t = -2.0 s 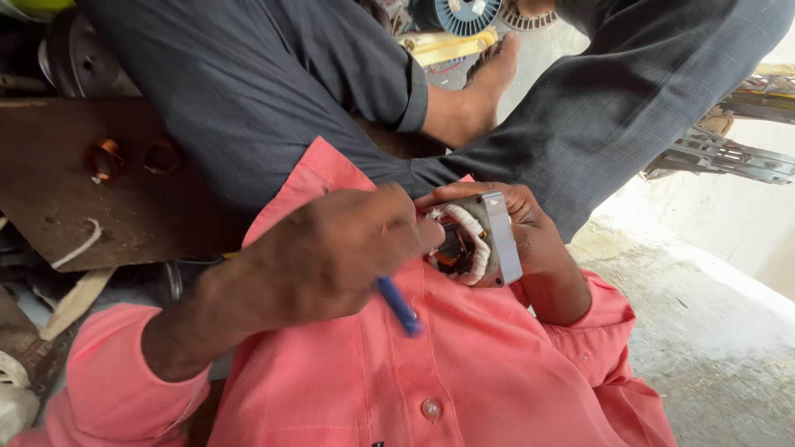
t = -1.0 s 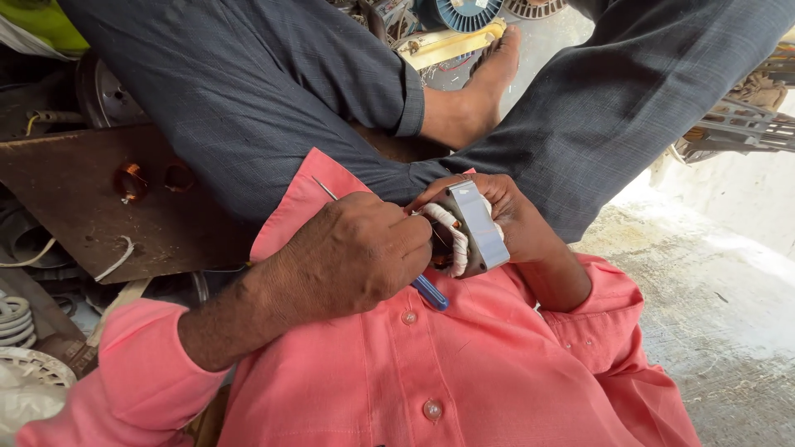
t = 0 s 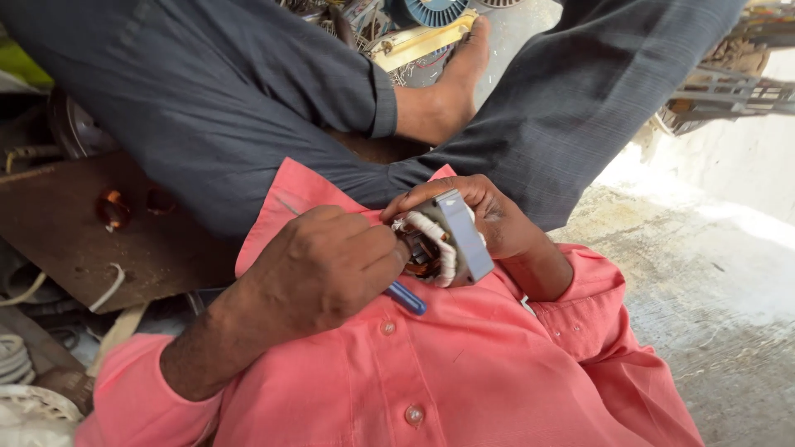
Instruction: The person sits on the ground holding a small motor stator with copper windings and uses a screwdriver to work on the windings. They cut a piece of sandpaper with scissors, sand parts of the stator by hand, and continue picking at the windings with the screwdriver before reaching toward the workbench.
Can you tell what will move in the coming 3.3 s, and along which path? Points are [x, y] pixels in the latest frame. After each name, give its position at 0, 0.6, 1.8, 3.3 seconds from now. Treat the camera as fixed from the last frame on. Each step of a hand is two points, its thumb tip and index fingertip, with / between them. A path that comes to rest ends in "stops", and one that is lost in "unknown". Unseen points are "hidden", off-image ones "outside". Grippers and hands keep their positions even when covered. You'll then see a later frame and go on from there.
motor stator with copper windings: [441, 241] [448, 244] [461, 234] [452, 236]
blue-handled screwdriver: [373, 273] [366, 319] [222, 281] [323, 266]
left hand: [384, 273]/[369, 272] [403, 306]/[411, 280] [300, 233]/[298, 238] [374, 280]/[394, 237]
right hand: [487, 214]/[407, 207] [466, 272]/[414, 211] [477, 185]/[426, 191] [453, 249]/[416, 192]

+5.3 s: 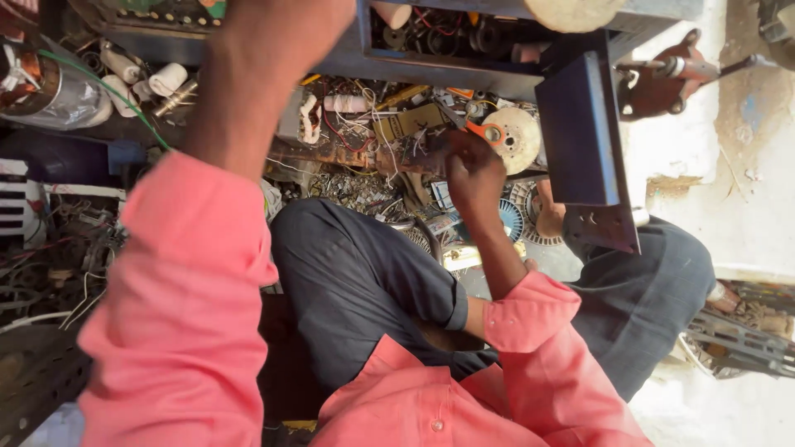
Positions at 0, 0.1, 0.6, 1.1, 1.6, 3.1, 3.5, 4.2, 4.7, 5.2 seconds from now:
orange-handled scissors: [470, 127] [465, 134] [469, 132] [486, 157] [509, 353] [492, 437] [483, 423] [487, 419] [506, 422] [512, 422]
tan printed sandpaper strip: [407, 123] [407, 123] [426, 118] [414, 101] [416, 135] [471, 303] [468, 298] [468, 307] [475, 323] [479, 334]
left hand: [339, 7]/[348, 5] [363, 21]/[371, 16] [413, 127]/[414, 124] [417, 124]/[414, 107] [416, 181]/[429, 144] [483, 366]/[489, 329] [479, 358]/[485, 323] [477, 362]/[482, 329] [488, 377]/[493, 341] [491, 388]/[498, 353]
right hand: [457, 156]/[455, 134] [474, 153]/[472, 132] [475, 144]/[471, 134] [486, 181]/[496, 138] [496, 375]/[487, 321] outside/[467, 384] outside/[464, 378] [472, 437]/[464, 375] [478, 435]/[471, 376] [482, 430]/[474, 373]

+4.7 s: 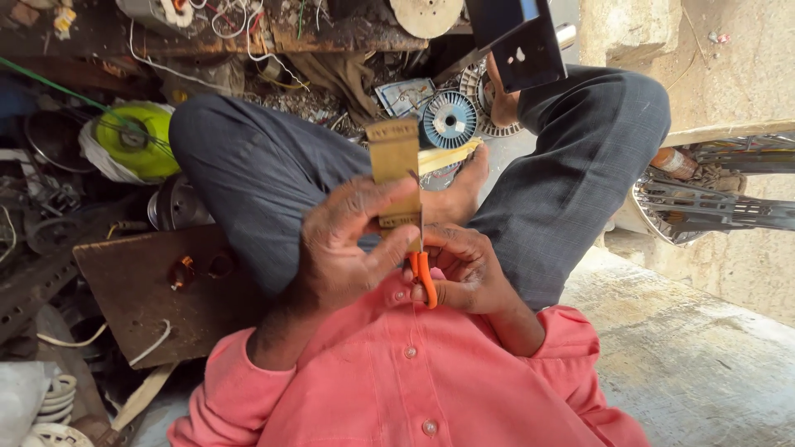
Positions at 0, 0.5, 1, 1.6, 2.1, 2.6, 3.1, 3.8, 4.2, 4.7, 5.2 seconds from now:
orange-handled scissors: [420, 255] [424, 252] [423, 254] [425, 273] [428, 264] [441, 274] [485, 209] [420, 254] [411, 244] [409, 242] [414, 234]
tan printed sandpaper strip: [396, 181] [403, 193] [405, 206] [409, 228] [410, 237] [424, 256] [381, 236] [421, 149] [446, 187] [442, 186] [451, 188]
left hand: [410, 228]/[405, 182] [416, 240]/[413, 195] [403, 210]/[401, 169] [406, 229]/[406, 189] [408, 239]/[411, 201] [423, 259]/[428, 219] [384, 228]/[371, 179] [352, 164]/[348, 143] [394, 191]/[388, 174] [391, 191]/[387, 175] [405, 200]/[401, 180]
right hand: [416, 297]/[403, 242] [419, 291]/[406, 238] [418, 290]/[405, 240] [416, 286]/[403, 234] [422, 281]/[410, 233] [434, 280]/[424, 226] [463, 235]/[475, 190] [421, 290]/[412, 238] [412, 279]/[399, 225] [409, 278]/[399, 223] [413, 270]/[407, 222]

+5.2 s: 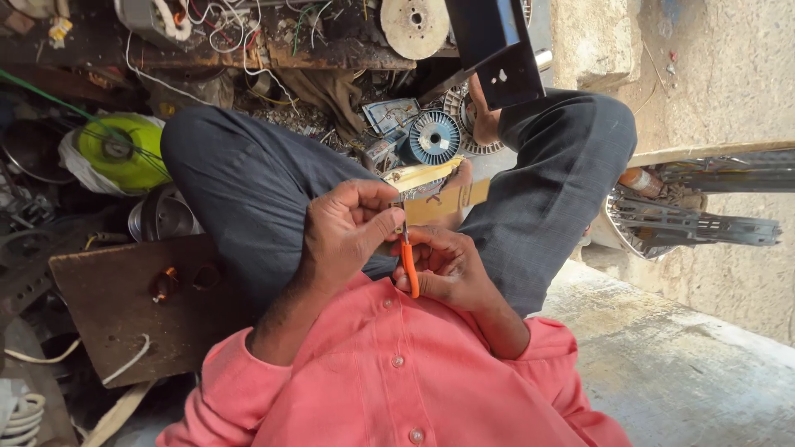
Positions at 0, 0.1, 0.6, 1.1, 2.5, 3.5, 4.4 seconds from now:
tan printed sandpaper strip: [441, 202] [440, 201] [429, 195] [421, 188] [421, 198] [414, 191] [415, 205]
left hand: [398, 213]/[394, 194] [404, 217]/[396, 183] [393, 196]/[398, 187] [389, 187]/[388, 176] [396, 199]/[397, 187] [393, 190]/[391, 179] [395, 201]/[394, 190]

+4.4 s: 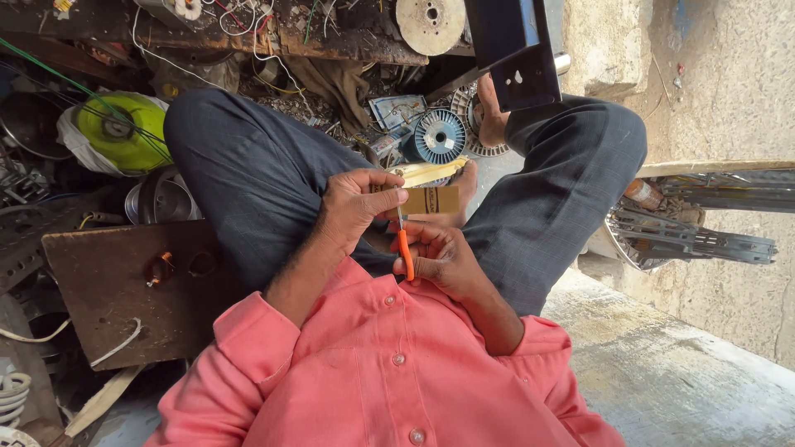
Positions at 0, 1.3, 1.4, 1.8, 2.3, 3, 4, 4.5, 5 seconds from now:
orange-handled scissors: [402, 233] [410, 231] [410, 231] [406, 235] [410, 243] [403, 239] [401, 235] [400, 224] [391, 33]
tan printed sandpaper strip: [422, 200] [417, 198] [418, 195] [418, 199] [400, 186] [404, 194] [405, 199] [392, 135] outside
left hand: [403, 194]/[402, 183] [402, 191]/[401, 181] [402, 192]/[401, 182] [411, 197]/[407, 181] [385, 181]/[384, 171] [391, 190]/[391, 179] [400, 199]/[396, 183] [373, 135]/[372, 132] outside
right hand: [402, 263]/[392, 226] [406, 262]/[398, 221] [407, 262]/[398, 221] [407, 260]/[397, 224] [411, 274]/[398, 236] [403, 269]/[392, 228] [403, 264]/[394, 225] [403, 252]/[394, 217] [403, 41]/[398, 24]

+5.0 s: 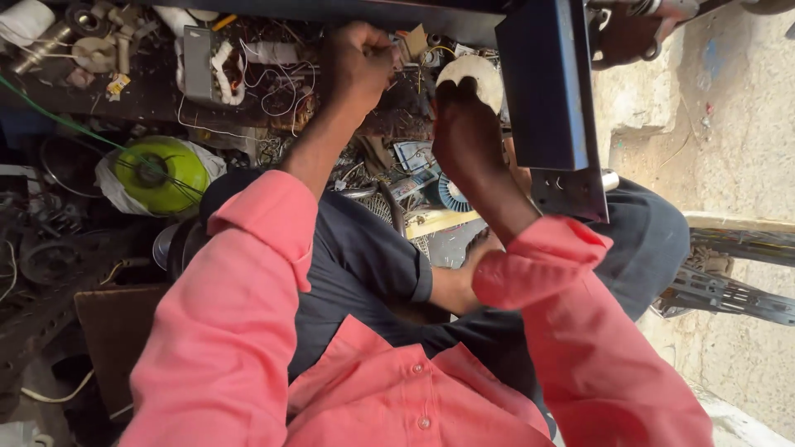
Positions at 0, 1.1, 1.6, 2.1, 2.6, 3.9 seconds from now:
orange-handled scissors: [434, 109] [451, 138] [451, 138] hidden hidden hidden
left hand: [396, 50]/[391, 47] [400, 223]/[400, 215] [360, 395]/[359, 386] [371, 306]/[372, 300] [416, 313]/[410, 316] [405, 283]/[406, 273]
right hand: [445, 118]/[442, 104] [421, 229]/[414, 212] [400, 408]/[396, 391] [491, 310]/[493, 291] [463, 318]/[469, 296] [465, 330]/[471, 308]

